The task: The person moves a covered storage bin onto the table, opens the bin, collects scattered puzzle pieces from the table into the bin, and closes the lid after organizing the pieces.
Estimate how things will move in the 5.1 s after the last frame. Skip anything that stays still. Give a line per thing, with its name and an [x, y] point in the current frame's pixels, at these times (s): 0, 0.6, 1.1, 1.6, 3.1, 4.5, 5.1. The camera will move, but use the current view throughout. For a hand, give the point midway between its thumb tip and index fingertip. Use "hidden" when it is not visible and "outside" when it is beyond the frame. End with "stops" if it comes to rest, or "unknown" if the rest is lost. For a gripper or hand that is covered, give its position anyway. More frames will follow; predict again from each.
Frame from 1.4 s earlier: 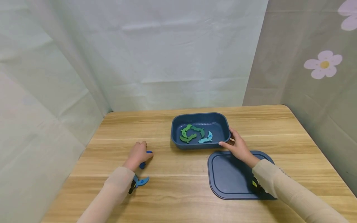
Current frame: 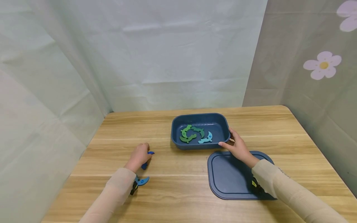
dark blue animal puzzle piece: [147, 159] [147, 159] [147, 159] [147, 159] [150, 153] [159, 141] [165, 136]
left hand: [143, 153] [143, 155] [144, 155] [144, 155] [148, 149] [156, 137] [161, 133]

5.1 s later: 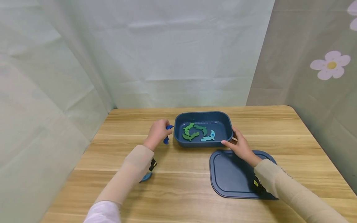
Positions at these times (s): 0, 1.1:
dark blue animal puzzle piece: [167, 133] [176, 127]
left hand: [164, 130] [173, 121]

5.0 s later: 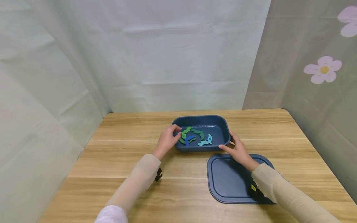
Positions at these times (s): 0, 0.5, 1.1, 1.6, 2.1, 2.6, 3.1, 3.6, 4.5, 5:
left hand: [174, 132] [162, 135] [156, 139] [149, 144] [147, 152] [143, 159] [137, 168] [133, 175] [133, 184] [134, 184]

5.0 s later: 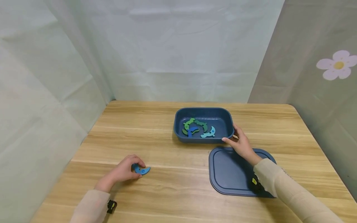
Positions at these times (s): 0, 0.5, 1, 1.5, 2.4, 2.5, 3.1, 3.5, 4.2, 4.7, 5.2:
sky blue animal puzzle piece: [141, 170] [141, 170] [142, 169] [142, 169] [145, 165] [146, 164] [154, 160] [159, 158] [164, 153] [171, 150] [175, 147]
left hand: [137, 173] [137, 173] [138, 172] [137, 172] [139, 167] [140, 166] [148, 162] [153, 160] [159, 155] [164, 151] [168, 148]

